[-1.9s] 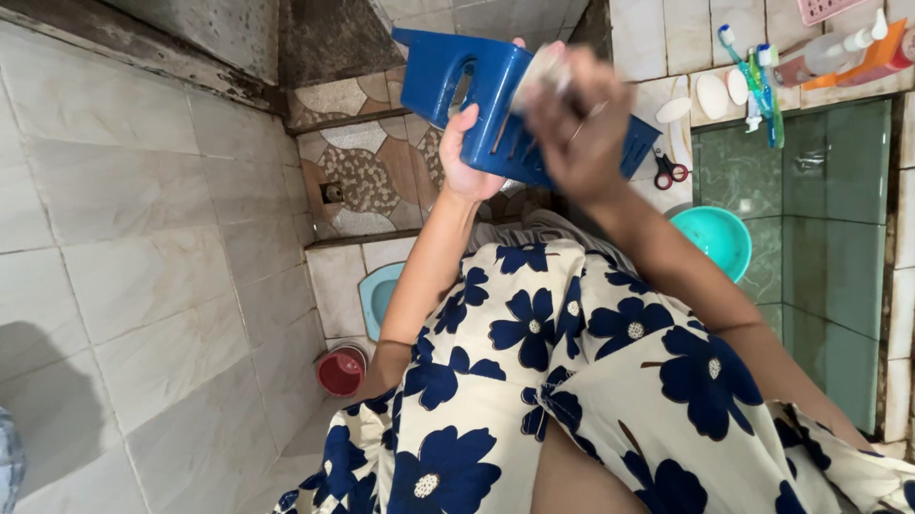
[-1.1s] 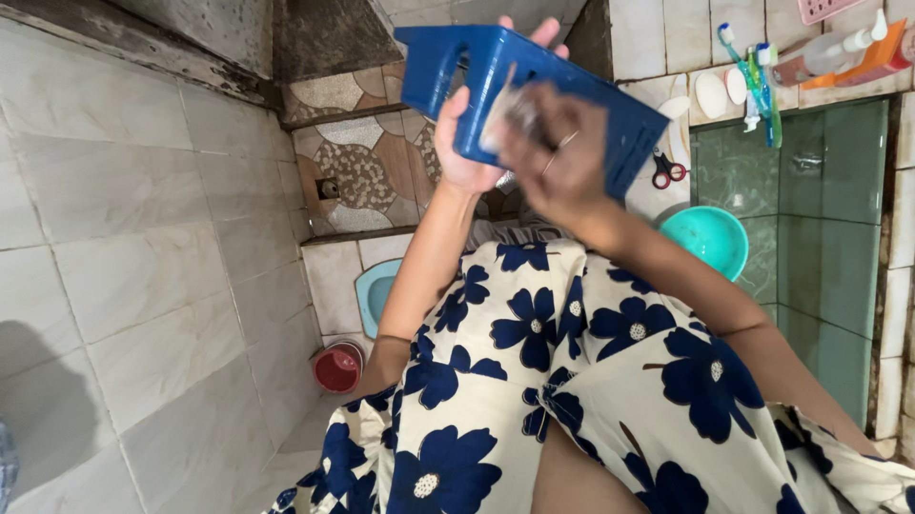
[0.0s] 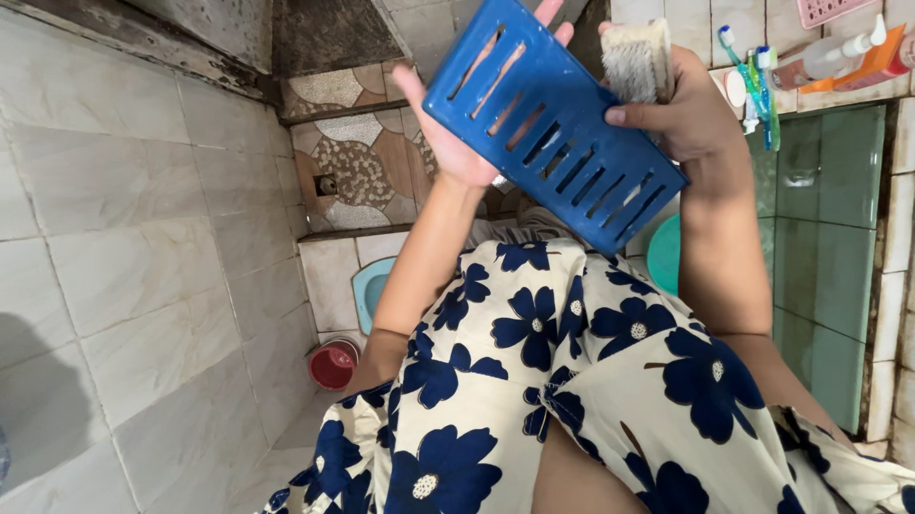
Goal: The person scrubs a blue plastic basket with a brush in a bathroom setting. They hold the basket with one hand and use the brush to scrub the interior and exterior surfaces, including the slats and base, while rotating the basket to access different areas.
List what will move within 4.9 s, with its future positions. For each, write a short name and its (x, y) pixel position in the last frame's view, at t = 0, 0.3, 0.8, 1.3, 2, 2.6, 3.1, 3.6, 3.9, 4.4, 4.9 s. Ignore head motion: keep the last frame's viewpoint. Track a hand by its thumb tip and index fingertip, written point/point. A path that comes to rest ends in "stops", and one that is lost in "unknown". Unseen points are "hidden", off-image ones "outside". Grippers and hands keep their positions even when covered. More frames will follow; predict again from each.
blue plastic basket rack: (555, 121) (541, 107) (513, 88) (502, 75) (495, 83) (495, 80) (500, 85) (500, 83) (493, 77) (488, 74) (485, 71)
white scrub brush: (636, 64) (642, 50) (612, 72) (558, 126) (593, 76) (586, 70) (580, 70) (564, 80) (518, 144) (516, 142) (522, 136)
left hand: (389, 66)/outside (505, 141)/(531, 44) (515, 151)/(522, 80) (505, 144)/(511, 78) (506, 146)/(505, 80) (500, 141)/(499, 72) (492, 134)/(504, 80) (483, 132)/(492, 82) (478, 128)/(464, 70) (475, 120)/(468, 70) (474, 119)/(468, 66)
right hand: (610, 124)/(607, 35) (611, 105)/(609, 20) (590, 97)/(612, 47) (552, 157)/(553, 116) (566, 103)/(577, 66) (562, 95)/(579, 66) (558, 94)/(572, 66) (542, 109)/(556, 78) (508, 173)/(507, 145) (508, 175)/(507, 148) (510, 163)/(512, 136)

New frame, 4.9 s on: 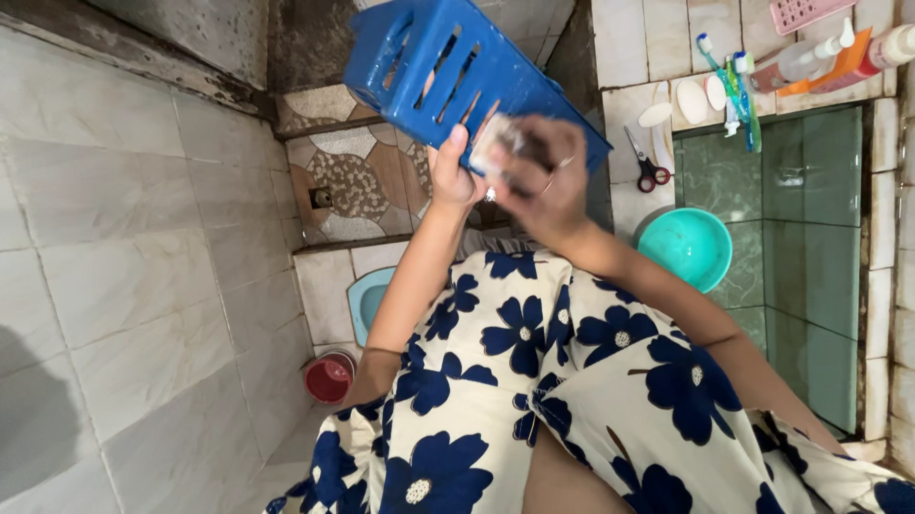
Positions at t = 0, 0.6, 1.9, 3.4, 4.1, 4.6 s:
white scrub brush: (505, 151) (503, 153) (546, 80) (548, 88) (507, 142) (517, 127)
left hand: (460, 135)/(453, 83) (460, 127)/(442, 75) (469, 127)/(454, 73) (467, 134)/(446, 74) (457, 129)/(436, 70) (469, 131)/(445, 70)
right hand: (495, 177)/(495, 152) (489, 181)/(490, 154) (522, 106)/(536, 74) (525, 112)/(541, 80) (491, 168)/(495, 142) (502, 151)/(508, 122)

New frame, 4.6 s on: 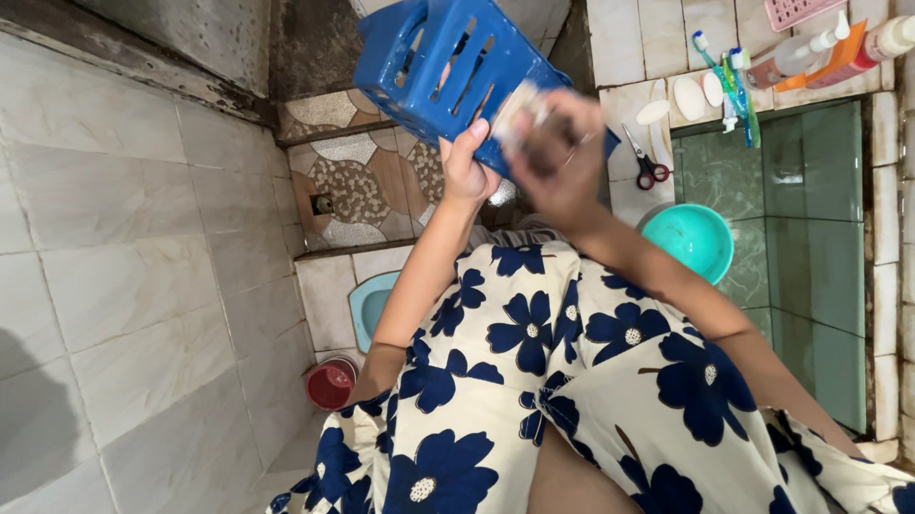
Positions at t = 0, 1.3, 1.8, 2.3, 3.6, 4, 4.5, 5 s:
blue plastic basket rack: (478, 83) (479, 82) (490, 89) (494, 81) (485, 85) (469, 87) (493, 101) (513, 106)
white scrub brush: (529, 121) (552, 83) (549, 70) (547, 44) (541, 56) (546, 85) (524, 109) (540, 79)
left hand: (479, 128)/(454, 68) (474, 124)/(459, 72) (491, 136)/(470, 70) (508, 153)/(493, 79) (498, 147)/(492, 98) (478, 146)/(464, 83) (510, 159)/(507, 91) (531, 158)/(535, 100)
right hand: (514, 146)/(521, 116) (526, 103)/(539, 74) (524, 92)/(539, 62) (518, 67)/(538, 31) (516, 79)/(533, 47) (524, 109)/(534, 82) (506, 142)/(512, 112) (515, 109)/(528, 81)

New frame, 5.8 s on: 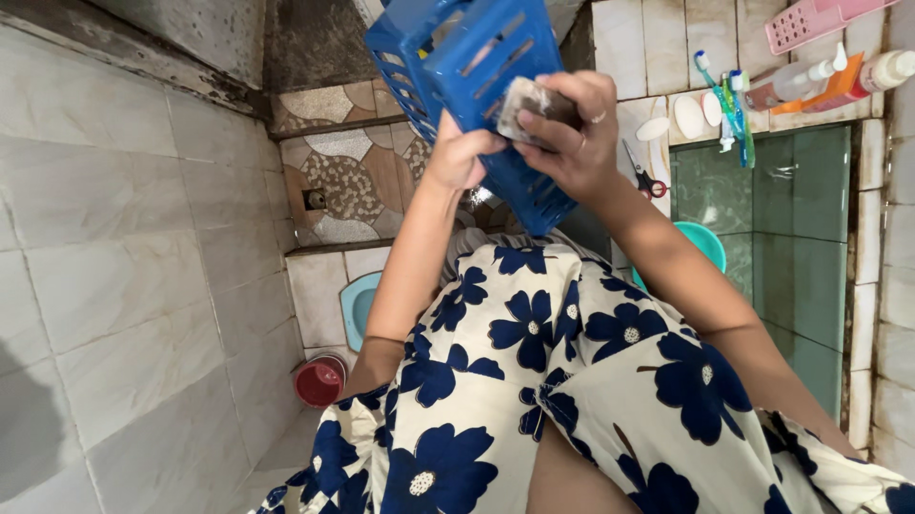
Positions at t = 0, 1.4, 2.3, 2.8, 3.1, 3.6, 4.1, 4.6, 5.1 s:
blue plastic basket rack: (493, 97) (511, 103) (497, 94) (493, 89) (525, 102) (530, 112) (514, 78) (486, 70) (474, 73)
white scrub brush: (536, 113) (559, 64) (495, 101) (626, 104) (622, 121) (652, 84) (654, 67) (541, 131) (536, 137)
left hand: (499, 149)/(496, 64) (513, 158)/(523, 84) (419, 95)/(485, 29) (432, 63)/(480, 39) (495, 67)/(527, 45) (523, 154)/(518, 78) (531, 141)/(508, 71) (504, 130)/(496, 66) (496, 133)/(486, 72)
right hand: (512, 141)/(519, 114) (529, 91)/(548, 64) (477, 134)/(483, 101) (618, 114)/(622, 81) (596, 147)/(599, 107) (606, 122)/(627, 63) (644, 72)/(676, 34) (535, 155)/(559, 107) (528, 159)/(552, 111)

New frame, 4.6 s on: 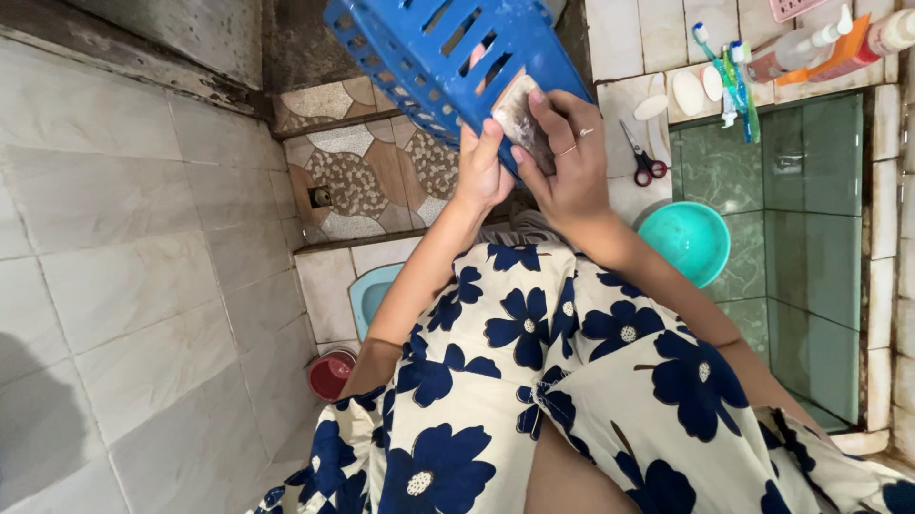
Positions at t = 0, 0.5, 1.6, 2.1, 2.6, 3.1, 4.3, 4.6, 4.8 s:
blue plastic basket rack: (469, 60) (458, 64) (467, 62) (440, 54) (450, 50) (447, 51) (451, 55) (448, 64) (464, 56)
white scrub brush: (526, 121) (521, 128) (548, 74) (561, 106) (574, 90) (571, 87) (560, 102) (557, 97) (544, 98)
left hand: (489, 122)/(481, 55) (482, 125)/(471, 62) (509, 138)/(497, 65) (476, 122)/(461, 57) (471, 112)/(468, 45) (459, 106)/(452, 49) (466, 110)/(470, 55) (481, 125)/(474, 61) (496, 127)/(498, 66)
right hand: (522, 146)/(542, 96) (516, 150)/(535, 100) (531, 111)/(553, 68) (544, 124)/(563, 78) (555, 113)/(578, 68) (553, 117)/(572, 75) (542, 131)/(563, 92) (542, 119)/(559, 82) (526, 128)/(546, 89)

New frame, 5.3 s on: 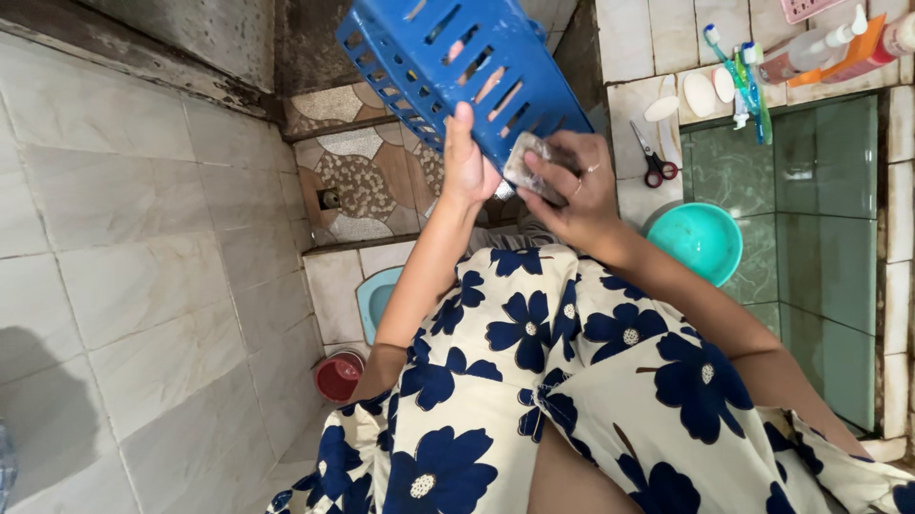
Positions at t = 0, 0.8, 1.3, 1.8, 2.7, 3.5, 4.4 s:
blue plastic basket rack: (460, 74) (454, 86) (436, 87) (506, 81) (506, 63) (500, 57) (495, 68)
white scrub brush: (538, 167) (533, 123) (615, 99) (669, 27) (666, 83) (494, 157) (531, 143)
left hand: (459, 104)/(490, 67) (509, 93)/(494, 39) (521, 91)/(498, 36) (576, 167)/(583, 103) (375, 141)/(407, 122) (456, 137)/(458, 150) (466, 152)/(464, 161)
right hand: (522, 185)/(527, 152) (519, 148)/(531, 109) (613, 99)/(643, 56) (640, 69)/(653, 14) (629, 124)/(644, 74) (495, 175)/(500, 136) (523, 165)/(534, 129)

